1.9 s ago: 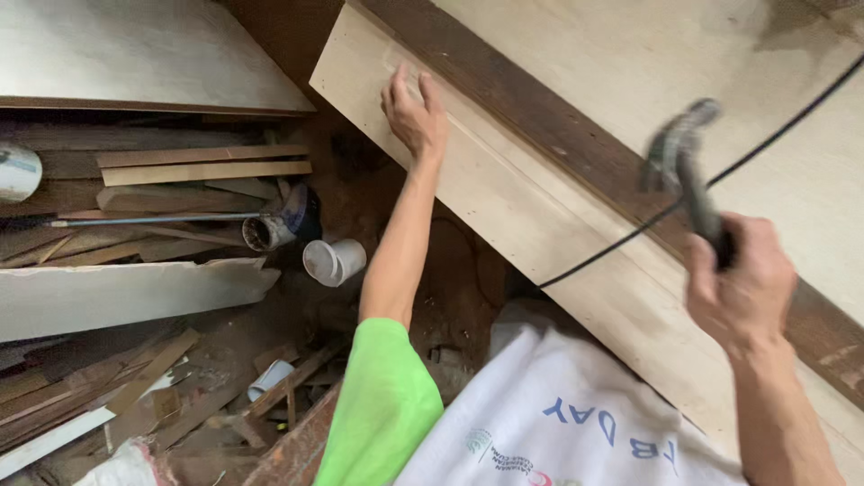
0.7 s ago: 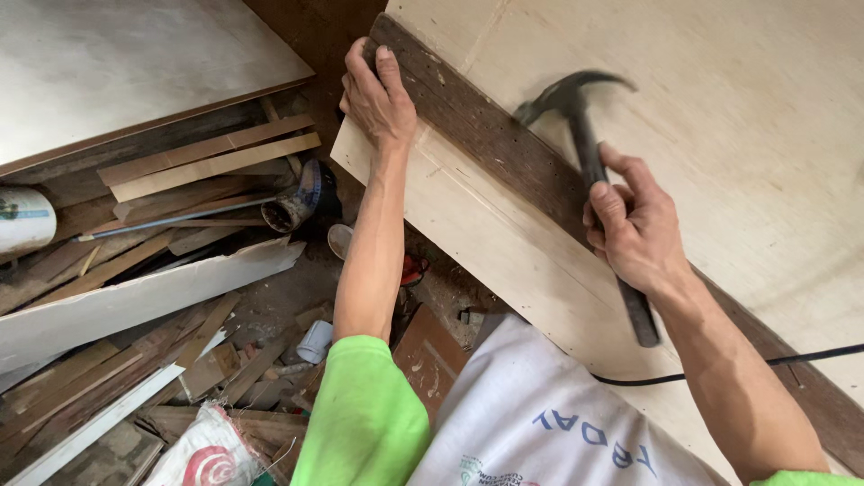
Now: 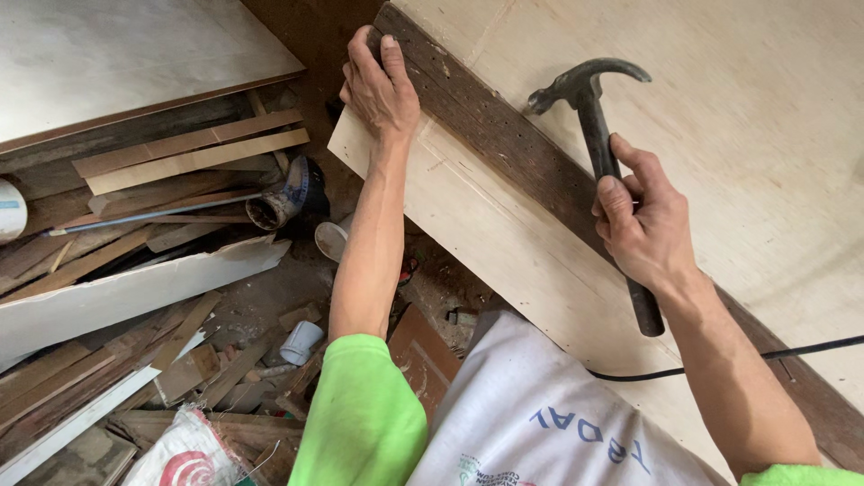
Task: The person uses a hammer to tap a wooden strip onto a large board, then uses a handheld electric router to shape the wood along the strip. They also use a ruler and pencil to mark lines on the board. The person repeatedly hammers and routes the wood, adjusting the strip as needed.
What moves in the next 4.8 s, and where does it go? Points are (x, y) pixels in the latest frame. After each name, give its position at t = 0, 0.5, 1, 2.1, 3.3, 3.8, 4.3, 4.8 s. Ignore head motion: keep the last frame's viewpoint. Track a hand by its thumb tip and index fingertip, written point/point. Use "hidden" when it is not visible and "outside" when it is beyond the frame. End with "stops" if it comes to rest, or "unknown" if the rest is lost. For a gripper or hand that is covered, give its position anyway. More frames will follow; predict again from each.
black claw hammer: (606, 173) (566, 177) (511, 231) (448, 110) outside outside outside outside
long dark wooden strip: (661, 267) (658, 274) (665, 276) (615, 258) (668, 160) stops
left hand: (389, 47)/(374, 28) (402, 39)/(383, 18) (393, 45)/(378, 27) (411, 28)/(395, 12) outside outside outside outside
right hand: (598, 180)/(608, 142) (573, 199)/(576, 163) (519, 259)/(494, 222) (464, 106)/(441, 66) outside outside outside outside

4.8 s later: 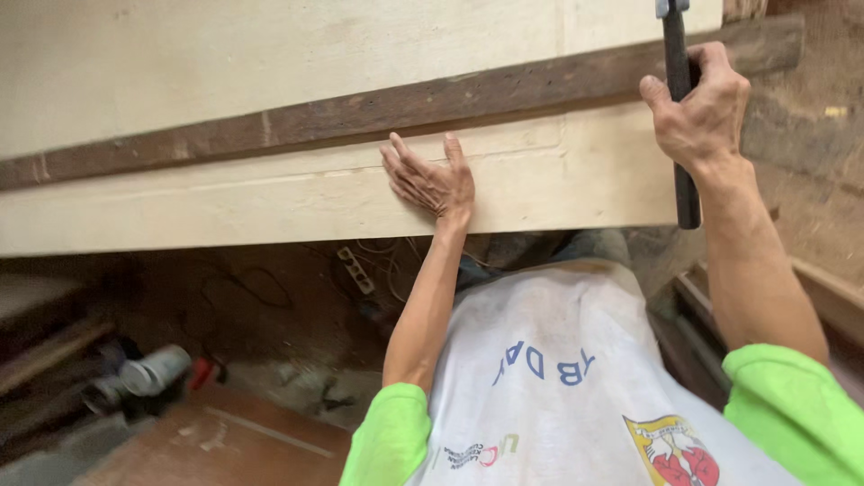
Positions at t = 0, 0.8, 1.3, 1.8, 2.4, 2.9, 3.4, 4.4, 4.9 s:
black claw hammer: (679, 84) outside outside outside outside outside outside (781, 46) (605, 96)
long dark wooden strip: (324, 121) (435, 148) (440, 163) (445, 167) (447, 164) (443, 173) (560, 147) (390, 125) (309, 120)
left hand: (451, 136)/(390, 135) (544, 109)/(495, 118) (541, 115)/(493, 125) (540, 113)/(492, 126) (543, 112)/(494, 121) (540, 116)/(495, 123) (537, 109)/(494, 111) (536, 93)/(487, 102) (411, 105)/(374, 111)
right hand: (648, 88)/(674, 81) (732, 51)/(731, 33) (732, 54)/(727, 44) (728, 57)/(723, 49) (729, 58)/(721, 54) (744, 36)/(744, 9) outside (786, 61)/(773, 21) (612, 116)/(600, 85)

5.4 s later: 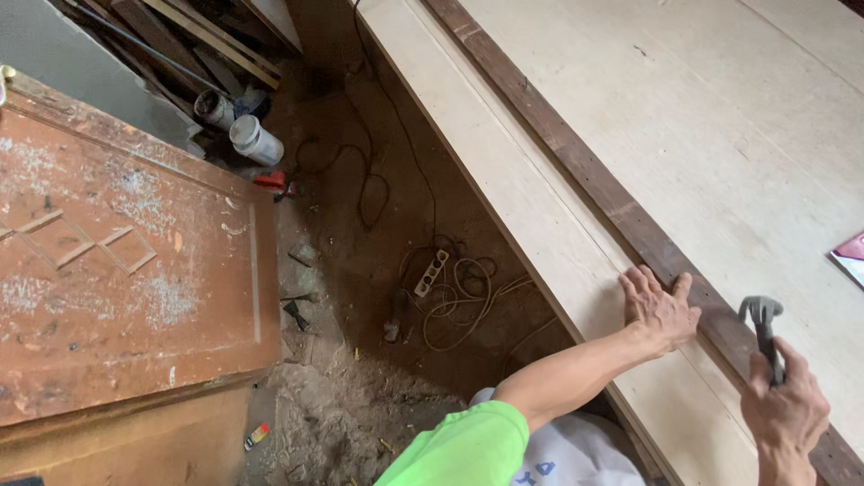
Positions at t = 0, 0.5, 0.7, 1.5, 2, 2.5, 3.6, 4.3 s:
black claw hammer: (769, 351) (695, 184) (687, 149) (665, 144) (652, 142) (652, 142) (652, 142) hidden
grey handheld electric router: hidden hidden hidden outside outside (625, 43) outside outside
left hand: (694, 308)/(682, 270) (523, 146)/(527, 140) (482, 100)/(472, 90) outside outside (496, 156)/(521, 151) outside (855, 391)/(821, 355)
right hand: (760, 358)/(782, 349) (674, 166)/(684, 157) (650, 106)/(661, 97) outside outside (592, 68)/(664, 34) (841, 471)/outside outside

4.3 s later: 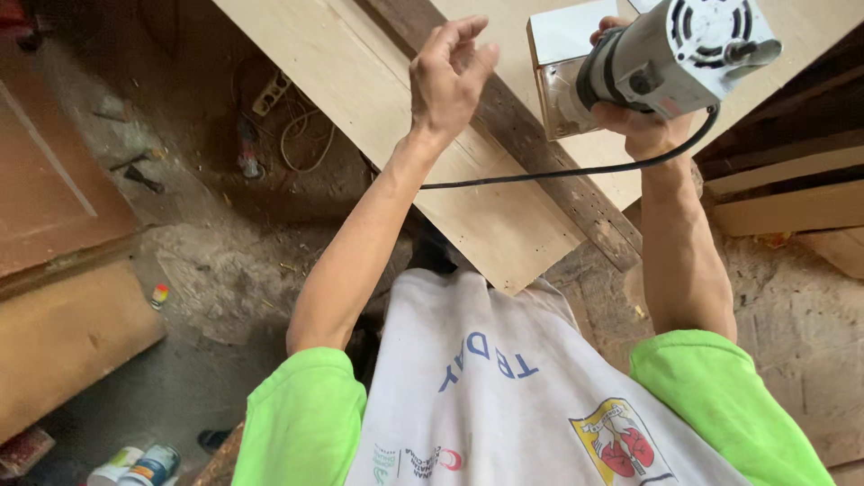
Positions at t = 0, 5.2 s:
grey handheld electric router: (648, 65) outside
right hand: (587, 113)/(612, 43) (475, 28)/outside

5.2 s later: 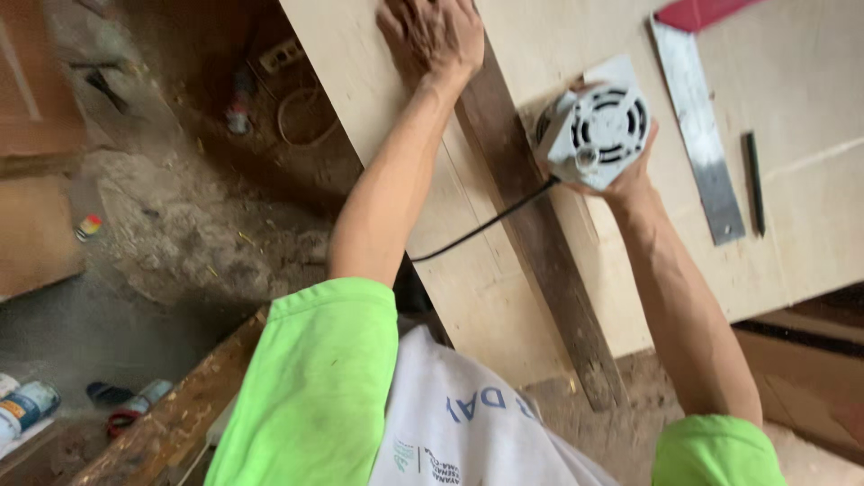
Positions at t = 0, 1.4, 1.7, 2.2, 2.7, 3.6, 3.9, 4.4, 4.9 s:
grey handheld electric router: (591, 132) (570, 71) (555, 47) outside outside outside outside outside outside
right hand: (550, 162)/(581, 99) (527, 113)/(553, 36) (513, 89)/(538, 13) (485, 26)/outside outside outside outside outside outside

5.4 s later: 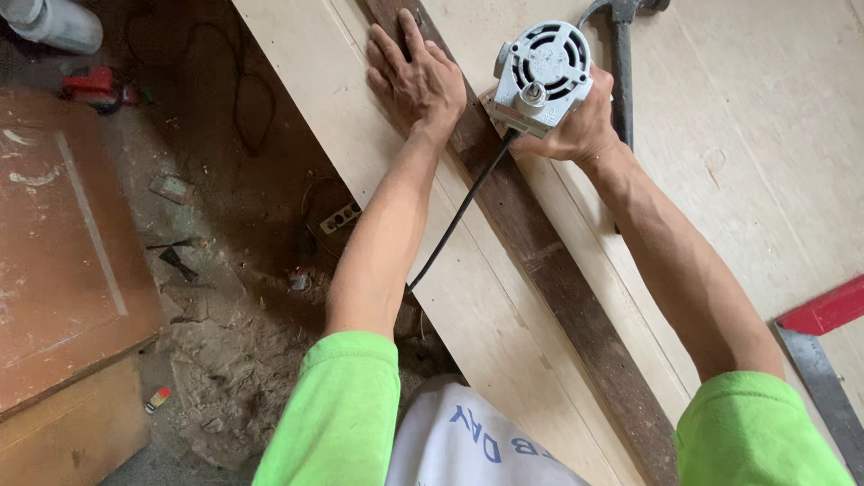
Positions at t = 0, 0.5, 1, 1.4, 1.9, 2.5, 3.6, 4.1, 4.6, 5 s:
grey handheld electric router: (540, 81) (535, 66) (501, 19) outside outside outside outside outside outside outside
left hand: (428, 43)/(403, 10) (417, 32)/(389, 2) outside outside outside outside outside outside outside outside
right hand: (503, 138)/(523, 73) (493, 127)/(512, 62) (469, 83)/(488, 11) (443, 44)/outside outside outside outside outside outside outside

